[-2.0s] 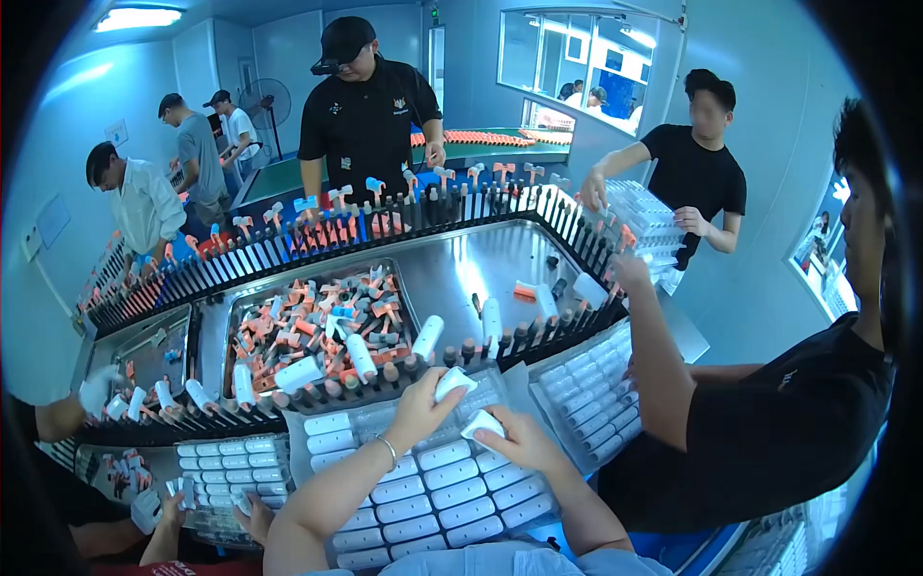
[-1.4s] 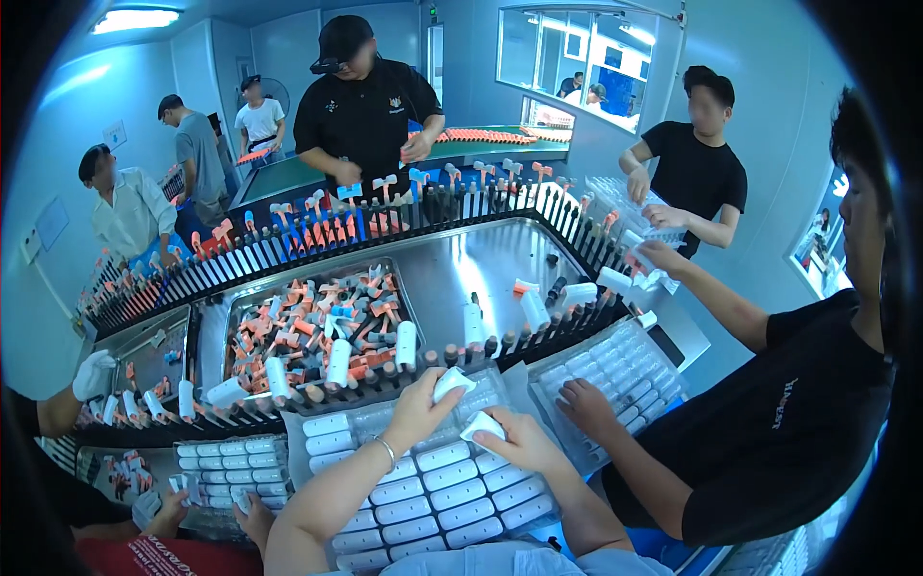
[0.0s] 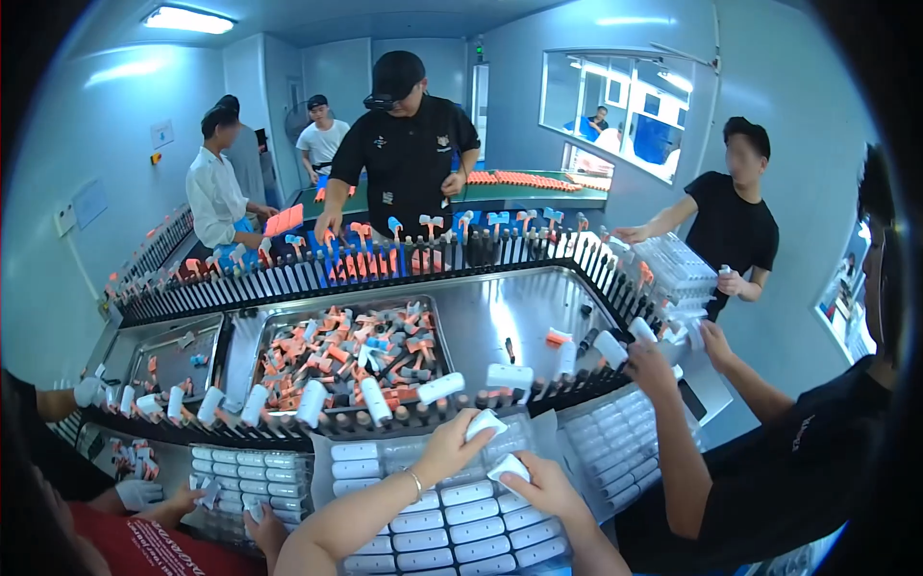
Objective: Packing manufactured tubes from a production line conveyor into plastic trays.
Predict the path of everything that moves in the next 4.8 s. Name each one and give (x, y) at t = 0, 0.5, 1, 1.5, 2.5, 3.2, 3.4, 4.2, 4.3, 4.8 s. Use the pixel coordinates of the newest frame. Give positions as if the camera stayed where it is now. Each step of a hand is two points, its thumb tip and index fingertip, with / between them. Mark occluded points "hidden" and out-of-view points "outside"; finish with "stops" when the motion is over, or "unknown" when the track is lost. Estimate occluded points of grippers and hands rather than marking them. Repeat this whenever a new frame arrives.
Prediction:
white plastic tube: (509, 469) (514, 469) (522, 471) (532, 469) (522, 468) (514, 364) (474, 380) hidden hidden hidden
right hand: (503, 478)/(507, 461) (508, 478)/(511, 459) (516, 477)/(517, 461) (523, 470)/(525, 458) (514, 475)/(516, 460) (514, 374)/(511, 349) (471, 390)/(469, 363) (647, 330)/(648, 327) (630, 332)/(631, 332) (571, 396)/(574, 403)

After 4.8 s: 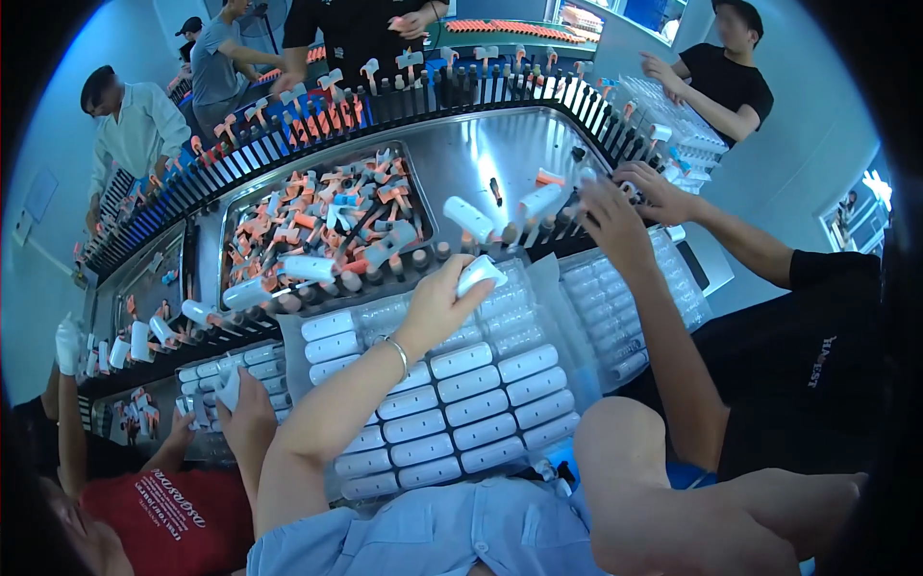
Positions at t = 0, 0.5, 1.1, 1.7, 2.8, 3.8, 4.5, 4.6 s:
white plastic tube: (479, 275) (483, 276) (484, 277) (480, 271) (482, 274) (485, 274) (458, 255) (453, 253)
white plastic tube: (528, 363) (528, 363) (528, 363) (528, 356) (594, 295) (463, 225) hidden hidden
left hand: (493, 285)/(477, 264) (494, 286)/(479, 266) (494, 287)/(480, 266) (489, 276)/(476, 261) (493, 281)/(479, 263) (492, 285)/(479, 265) (463, 238)/(473, 253) (453, 234)/(467, 250)
right hand: (581, 251)/(584, 259) (577, 363)/(581, 359) (546, 375)/(550, 361) (532, 369)/(534, 343) (592, 300)/(596, 275) (451, 217)/(447, 201) (539, 400)/(536, 381) (537, 399)/(534, 380)

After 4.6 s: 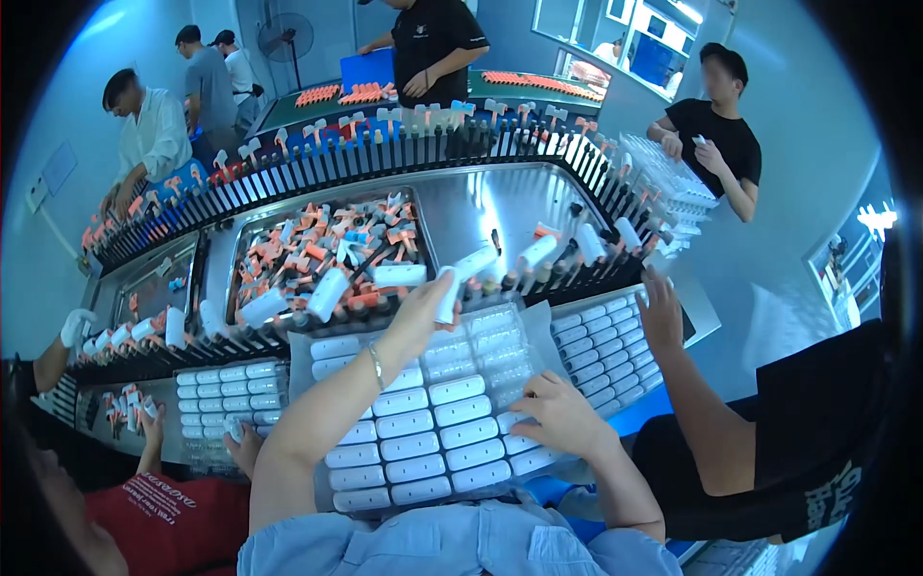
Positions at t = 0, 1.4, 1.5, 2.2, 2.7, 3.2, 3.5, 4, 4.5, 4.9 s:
white plastic tube: (448, 294) (524, 235) (528, 248) (421, 261) hidden hidden hidden hidden hidden hidden
white plastic tube: (518, 422) (505, 389) (510, 389) (535, 357) (503, 363) (505, 364) (504, 363) (499, 368) stops
white plastic tube: hidden hidden hidden (399, 383) (404, 379) (410, 369) (439, 341) (446, 335) stops
left hand: (450, 276)/(460, 292) (541, 240)/(517, 234) (533, 246)/(511, 239) (433, 268)/(415, 257) (409, 387)/(407, 368) (410, 383)/(402, 365) (438, 335)/(431, 324) (458, 338)/(449, 334) stops
right hand: (521, 431)/(518, 413) (504, 401)/(501, 372) (507, 402)/(503, 373) (530, 366)/(530, 339) (501, 374)/(504, 345) (502, 374)/(505, 344) (502, 372)/(505, 344) (494, 378)/(499, 349) stops

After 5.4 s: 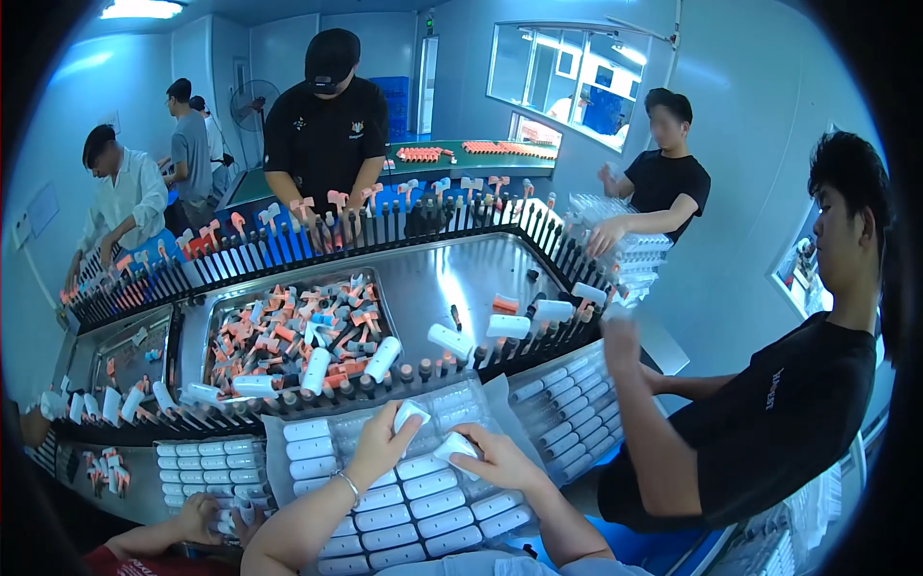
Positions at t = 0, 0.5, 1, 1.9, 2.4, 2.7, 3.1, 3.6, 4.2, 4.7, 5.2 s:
white plastic tube: (457, 449) (457, 449) (455, 449) (454, 450) (455, 451) (455, 451) (457, 450) (456, 450) (471, 435) (504, 393) (516, 338)
white plastic tube: (411, 418) (411, 417) (410, 417) (409, 417) (409, 417) (410, 417) (411, 416) (410, 416) (411, 413) (404, 417) (384, 419)
right hand: (453, 458)/(452, 430) (452, 459)/(452, 433) (452, 460)/(451, 432) (450, 461)/(450, 435) (451, 462)/(451, 436) (451, 462)/(451, 436) (452, 462)/(451, 435) (451, 463)/(451, 435) (468, 444)/(466, 420) (501, 402)/(507, 381) (512, 351)/(516, 327)

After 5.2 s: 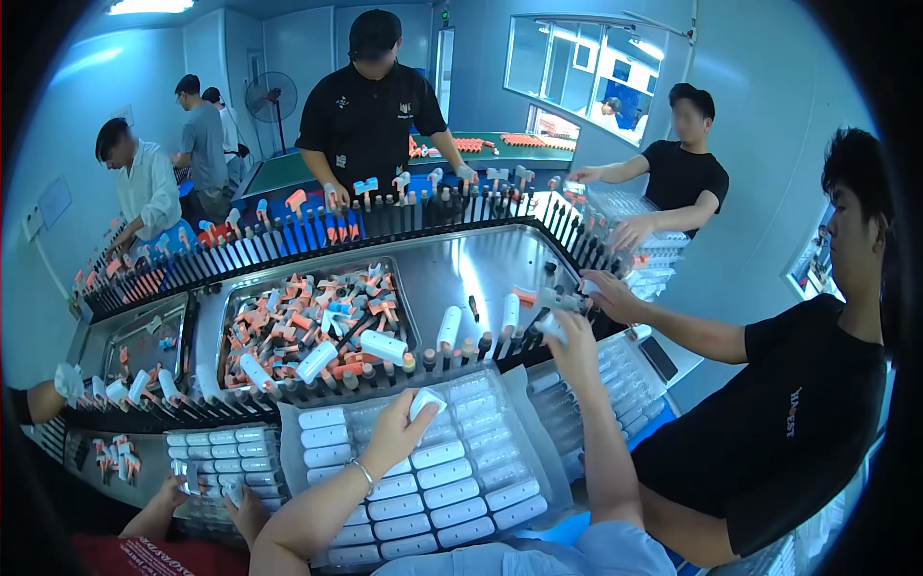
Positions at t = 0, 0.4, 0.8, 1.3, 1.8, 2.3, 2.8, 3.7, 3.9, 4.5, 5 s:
white plastic tube: (552, 325) (503, 313) hidden hidden hidden hidden hidden hidden hidden hidden hidden
white plastic tube: (427, 405) (416, 410) (408, 403) (406, 408) (409, 407) (413, 406) (418, 407) (425, 406) (424, 407) (432, 406) (436, 408)
white plastic tube: (512, 492) (512, 492) (512, 492) (496, 512) (490, 474) (470, 463) (470, 468) (502, 450) (504, 441) (510, 425) (529, 419)
left hand: (434, 408)/(428, 401) (423, 413)/(416, 405) (415, 407)/(410, 399) (414, 413)/(409, 403) (417, 411)/(412, 405) (421, 410)/(416, 402) (425, 410)/(421, 402) (434, 409)/(429, 401) (433, 409)/(427, 400) (440, 408)/(435, 400) (447, 413)/(438, 400)
right hand: (548, 338)/(552, 314) (501, 321)/(503, 299) (478, 371)/(475, 352) (490, 516)/(486, 500) (488, 471)/(485, 453) (463, 473)/(460, 446) (465, 481)/(461, 455) (497, 463)/(497, 435) (501, 450)/(501, 424) (512, 433)/(509, 408) (536, 425)/(532, 399)

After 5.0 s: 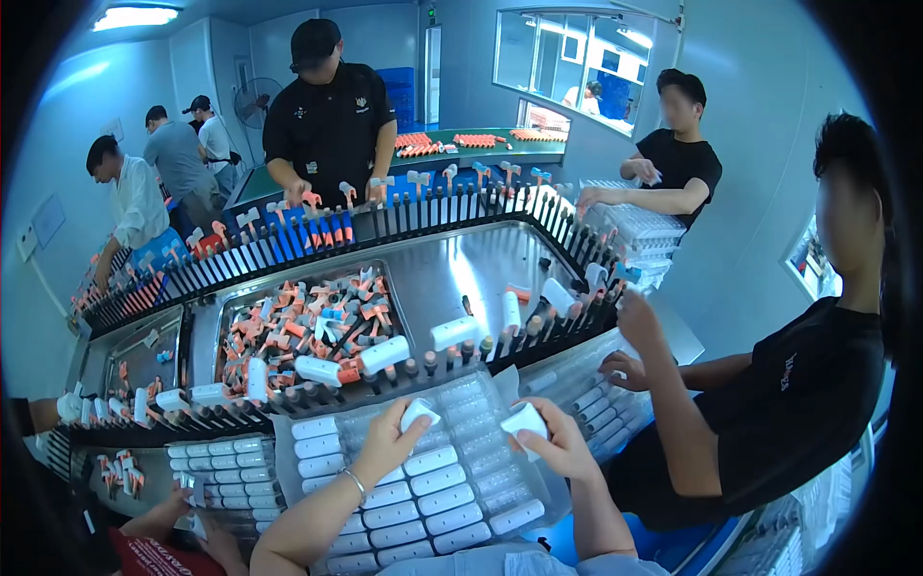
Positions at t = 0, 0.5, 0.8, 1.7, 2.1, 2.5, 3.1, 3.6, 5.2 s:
white plastic tube: (524, 422) (573, 356) (563, 308) (466, 329) hidden hidden hidden hidden hidden
white plastic tube: (516, 516) (516, 516) (516, 516) (516, 516) (516, 516) (505, 516) (536, 312) (456, 320) hidden
right hand: (520, 433)/(516, 406) (566, 361)/(565, 347) (552, 321)/(562, 304) (461, 356)/(457, 339) (499, 495)/(499, 486) (517, 525)/(510, 506) (531, 305)/(545, 302) (465, 330)/(470, 305) (553, 325)/(564, 313)

